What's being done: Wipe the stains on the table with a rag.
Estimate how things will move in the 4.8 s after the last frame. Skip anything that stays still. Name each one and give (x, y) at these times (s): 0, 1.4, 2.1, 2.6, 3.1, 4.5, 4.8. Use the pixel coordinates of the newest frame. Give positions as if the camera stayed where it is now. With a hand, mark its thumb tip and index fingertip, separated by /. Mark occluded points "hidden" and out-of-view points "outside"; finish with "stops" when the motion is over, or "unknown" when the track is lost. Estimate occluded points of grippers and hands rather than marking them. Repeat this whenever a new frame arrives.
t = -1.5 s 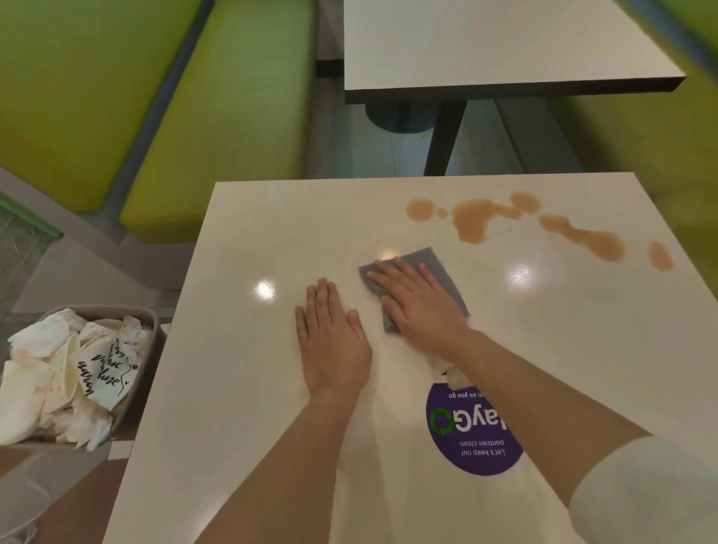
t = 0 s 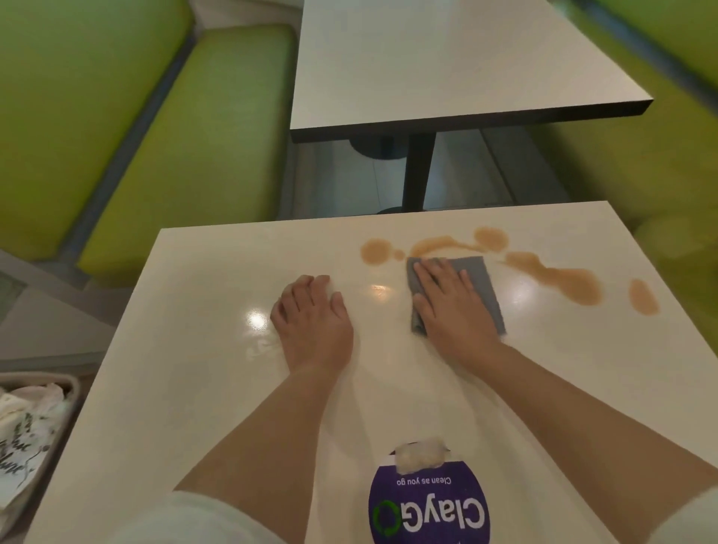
gray folded rag: (454, 295) (412, 276) (398, 283) (387, 292) (422, 312) (576, 380) (624, 371)
left hand: (331, 298)/(321, 286) (332, 295)/(318, 276) (330, 297)/(318, 278) (329, 295)/(319, 276) (326, 298)/(325, 283) (432, 385)/(437, 356) (488, 363)/(486, 337)
right hand: (423, 291)/(421, 260) (383, 278)/(373, 248) (365, 283)/(357, 254) (350, 296)/(340, 268) (389, 315)/(378, 283) (537, 360)/(541, 322) (584, 360)/(571, 323)

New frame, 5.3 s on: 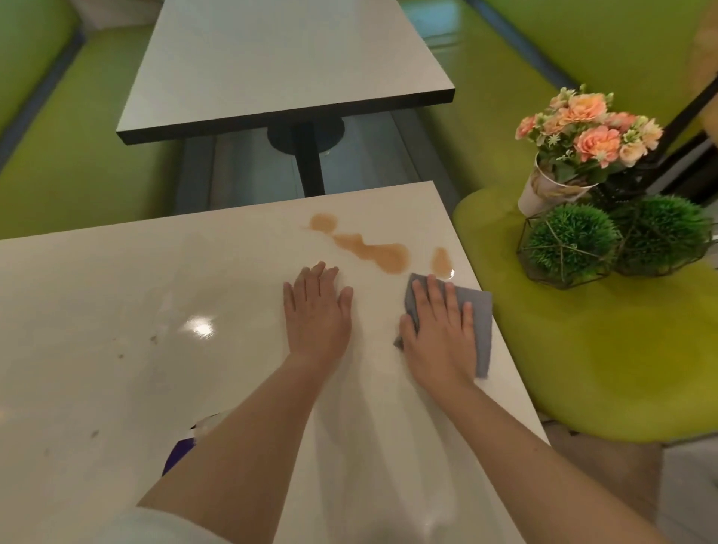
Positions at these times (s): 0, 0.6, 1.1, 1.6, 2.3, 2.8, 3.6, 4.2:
gray folded rag: (447, 322) (420, 314) (418, 324) (440, 282) (398, 263) (397, 250) (363, 250) (373, 236)
left hand: (341, 288)/(328, 268) (343, 287)/(330, 271) (334, 284)/(331, 269) (334, 286)/(332, 270) (333, 283)/(331, 269) (335, 284)/(333, 271) (321, 282)/(302, 261) (278, 267)/(245, 243)
right hand: (411, 315)/(419, 277) (389, 314)/(385, 281) (387, 327)/(374, 296) (415, 273)/(416, 246) (368, 262)/(366, 233) (379, 247)/(372, 228) (337, 250)/(336, 224) (351, 238)/(347, 211)

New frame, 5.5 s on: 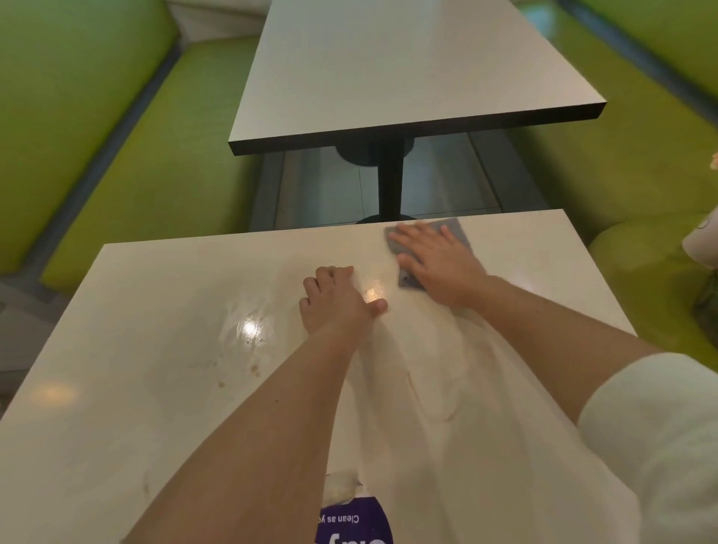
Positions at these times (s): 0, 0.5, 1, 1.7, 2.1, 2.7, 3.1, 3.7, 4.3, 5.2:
gray folded rag: (431, 254) (525, 255) (522, 282) (456, 407) (450, 481) (473, 523) (475, 514) (515, 518) (512, 452) (476, 258)
left hand: (381, 295)/(343, 262) (380, 294)/(343, 264) (376, 293)/(342, 267) (364, 340)/(361, 336) (367, 480)/(353, 476) (368, 521)/(364, 489) outside/(392, 528) (476, 463)/(461, 482) (425, 405)/(429, 404) (368, 314)/(350, 261)
right hand: (404, 256)/(395, 229) (496, 247)/(494, 222) (495, 273)/(495, 243) (420, 413)/(403, 365) (401, 487)/(398, 420) outside/(469, 531) outside (548, 462)/(533, 445) (513, 446)/(504, 418) (448, 250)/(447, 225)

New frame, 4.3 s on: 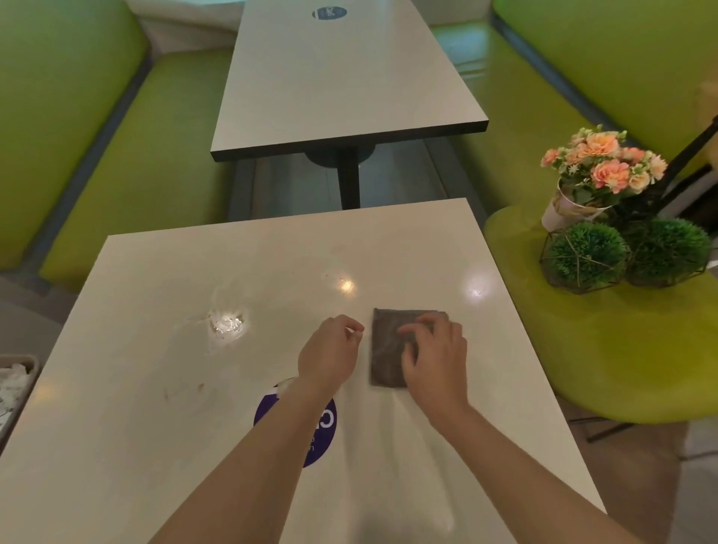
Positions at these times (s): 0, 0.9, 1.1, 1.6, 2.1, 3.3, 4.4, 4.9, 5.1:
gray folded rag: (409, 348) (401, 234) (354, 226) (452, 217) (357, 243) (448, 273) (387, 306) (467, 310) (432, 320)
left hand: (357, 326)/(361, 327) (323, 277)/(310, 239) (324, 276)/(305, 236) (324, 277)/(306, 235) (323, 277)/(306, 235) (332, 345)/(298, 292) (330, 352)/(294, 289) (330, 351)/(302, 305) (326, 351)/(303, 317)
right hand: (410, 344)/(406, 328) (380, 228)/(380, 211) (329, 224)/(330, 206) (431, 213)/(431, 197) (336, 242)/(331, 226) (428, 269)/(422, 251) (358, 306)/(361, 281) (441, 309)/(449, 283) (406, 316)/(421, 290)

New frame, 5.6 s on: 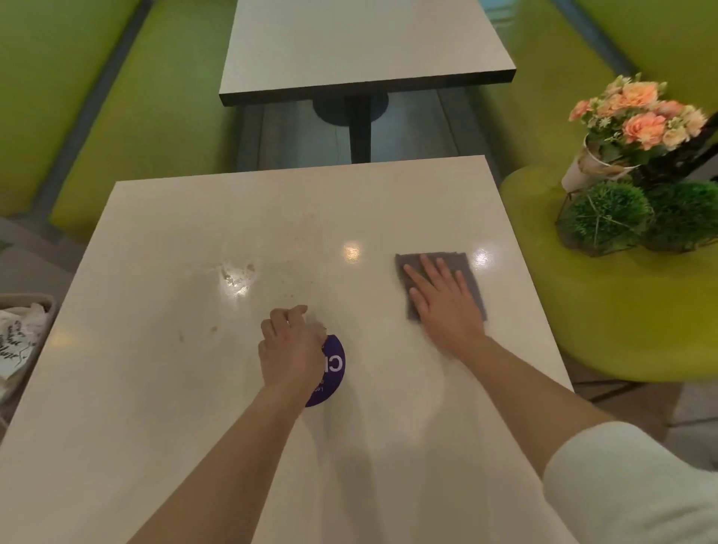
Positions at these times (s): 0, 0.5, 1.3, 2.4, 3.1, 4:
gray folded rag: (440, 287) (374, 321) (397, 354) (396, 417) (417, 480) (465, 537)
left hand: (314, 332)/(299, 304) (324, 358)/(312, 319) (321, 358)/(312, 318) (309, 383)/(309, 342) (334, 510)/(309, 450) (331, 496)/(311, 443)
right hand: (416, 288)/(411, 263) (347, 329)/(343, 302) (368, 359)/(368, 325) (366, 426)/(365, 377) (381, 484)/(389, 439) (430, 542)/(430, 477)

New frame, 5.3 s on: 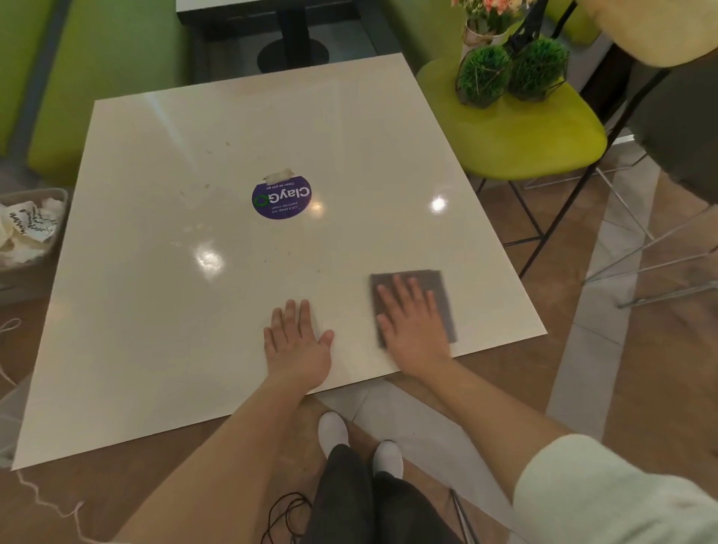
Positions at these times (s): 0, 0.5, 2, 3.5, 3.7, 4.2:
gray folded rag: (412, 307) (511, 305) (368, 329) (331, 269) (259, 276) (361, 230)
left hand: (324, 327)/(298, 299) (324, 325)/(298, 297) (199, 350)/(208, 325) (205, 282)/(192, 263) (205, 259)/(194, 232) (212, 253)/(200, 234)
right hand: (385, 312)/(386, 284) (486, 301)/(488, 275) (339, 326)/(353, 297) (304, 264)/(320, 240) (228, 283)/(240, 263) (338, 225)/(347, 205)

